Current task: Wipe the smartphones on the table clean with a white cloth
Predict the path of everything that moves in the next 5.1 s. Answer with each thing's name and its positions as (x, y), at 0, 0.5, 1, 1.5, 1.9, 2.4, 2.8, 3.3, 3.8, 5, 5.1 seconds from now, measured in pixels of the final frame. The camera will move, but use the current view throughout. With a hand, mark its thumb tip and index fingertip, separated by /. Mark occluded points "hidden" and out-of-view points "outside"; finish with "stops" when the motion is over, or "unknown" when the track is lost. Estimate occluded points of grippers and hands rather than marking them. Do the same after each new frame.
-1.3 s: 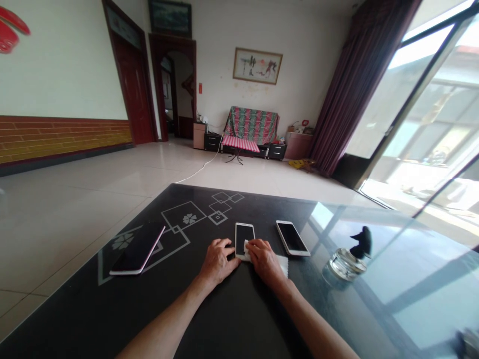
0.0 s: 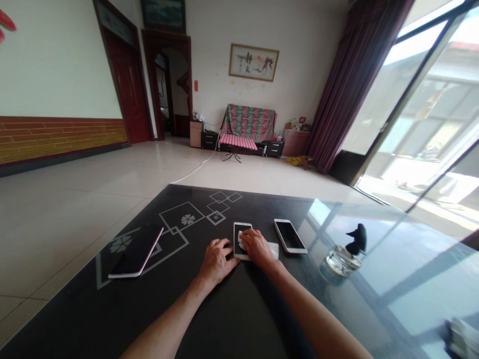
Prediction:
white cloth: (272, 250) (271, 249) (265, 231) (267, 231) (275, 243) (276, 247) (284, 272) (277, 248) (276, 259) (274, 252) (277, 257)
white smartphone: (242, 239) (242, 237) (244, 240) (246, 243) (252, 253) (252, 254) (251, 248) (252, 254) (251, 250) stops
left hand: (237, 258)/(237, 251) (236, 253)/(238, 251) (236, 254)/(238, 251) (239, 259)/(239, 255) (241, 272)/(241, 258) (243, 272)/(243, 259) (241, 270)/(243, 260) (242, 272)/(242, 259) (241, 270)/(242, 260) stops
right hand: (244, 240)/(238, 240) (244, 241)/(238, 239) (240, 224)/(235, 225) (242, 224)/(237, 225) (248, 232)/(243, 233) (249, 237)/(243, 236) (253, 266)/(243, 261) (250, 240)/(243, 239) (248, 252)/(238, 248) (246, 244)/(239, 242) (247, 248)/(239, 245)

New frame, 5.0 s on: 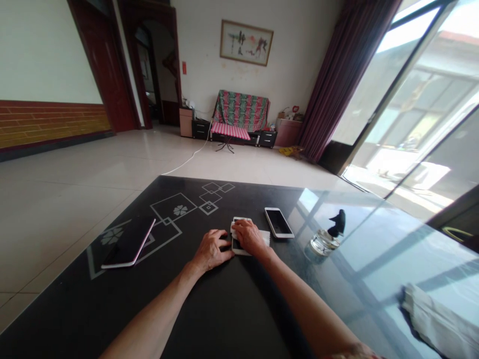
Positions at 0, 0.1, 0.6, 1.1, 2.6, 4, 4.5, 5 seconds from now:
white cloth: (263, 237) (265, 241) (269, 254) (271, 258) (285, 258) (273, 248) (266, 230) (270, 247)
right hand: (237, 231)/(230, 229) (238, 235)/(231, 233) (239, 248)/(231, 246) (241, 252)/(232, 249) (257, 250)/(247, 246) (246, 242)/(237, 239) (241, 223)/(235, 222) (244, 243)/(235, 240)

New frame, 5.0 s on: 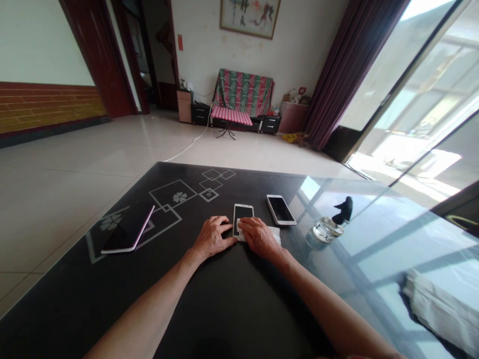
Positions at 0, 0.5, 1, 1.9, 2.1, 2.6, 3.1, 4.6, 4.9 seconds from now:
white cloth: (272, 234) (265, 216) (268, 229) (267, 228) (268, 235) (266, 221) (263, 219) (269, 232) (270, 227)
right hand: (245, 230)/(236, 226) (240, 211)/(233, 210) (240, 227)/(232, 225) (240, 221)/(234, 219) (242, 226)/(236, 225) (241, 214)/(237, 216) (238, 214)/(234, 217) (241, 233)/(232, 228) (245, 224)/(238, 220)

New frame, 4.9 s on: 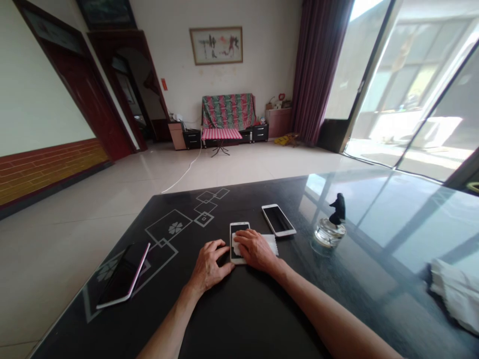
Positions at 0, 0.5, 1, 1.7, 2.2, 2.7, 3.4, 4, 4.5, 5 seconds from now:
white cloth: (268, 242) (266, 233) (275, 249) (267, 232) (268, 231) (265, 233) (262, 233) stops
right hand: (241, 244)/(234, 241) (241, 234)/(235, 231) (247, 254)/(237, 251) (242, 229)/(236, 228) (244, 228)/(237, 226) (241, 231)/(234, 229) (236, 232)/(230, 231) (238, 231)/(229, 229) (237, 233)/(226, 231) (242, 232)/(232, 232)

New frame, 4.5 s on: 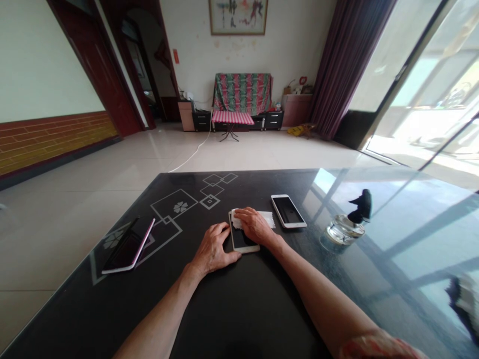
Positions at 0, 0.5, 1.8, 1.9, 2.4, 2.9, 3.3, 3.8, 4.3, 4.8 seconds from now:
white cloth: (266, 218) (269, 219) (271, 220) (274, 225) (243, 229) (244, 224) (250, 246) (241, 228) (237, 224) (235, 218)
right hand: (243, 220)/(233, 216) (249, 219)/(238, 218) (246, 222)/(238, 222) (247, 227)/(239, 226) (247, 230)/(237, 229) (251, 223)/(239, 222) (254, 242)/(245, 245) (246, 228)/(235, 226) (243, 226)/(232, 221) (241, 223)/(233, 216)

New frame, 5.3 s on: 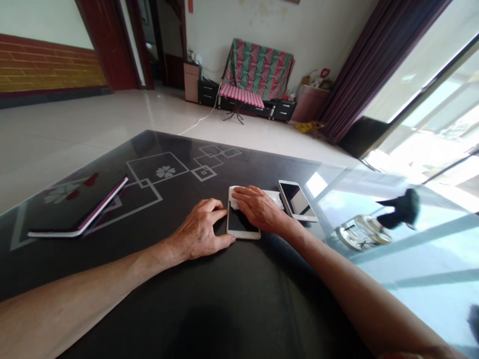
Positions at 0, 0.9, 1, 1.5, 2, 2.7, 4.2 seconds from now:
white cloth: (271, 197) (249, 229) (244, 214) (241, 211) (241, 201) (238, 202) (244, 199)
right hand: (240, 201)/(229, 198) (253, 223)/(245, 230) (251, 213)/(241, 217) (246, 213)/(232, 209) (249, 204)/(236, 195) (245, 205)/(231, 199) (252, 200)/(241, 195)

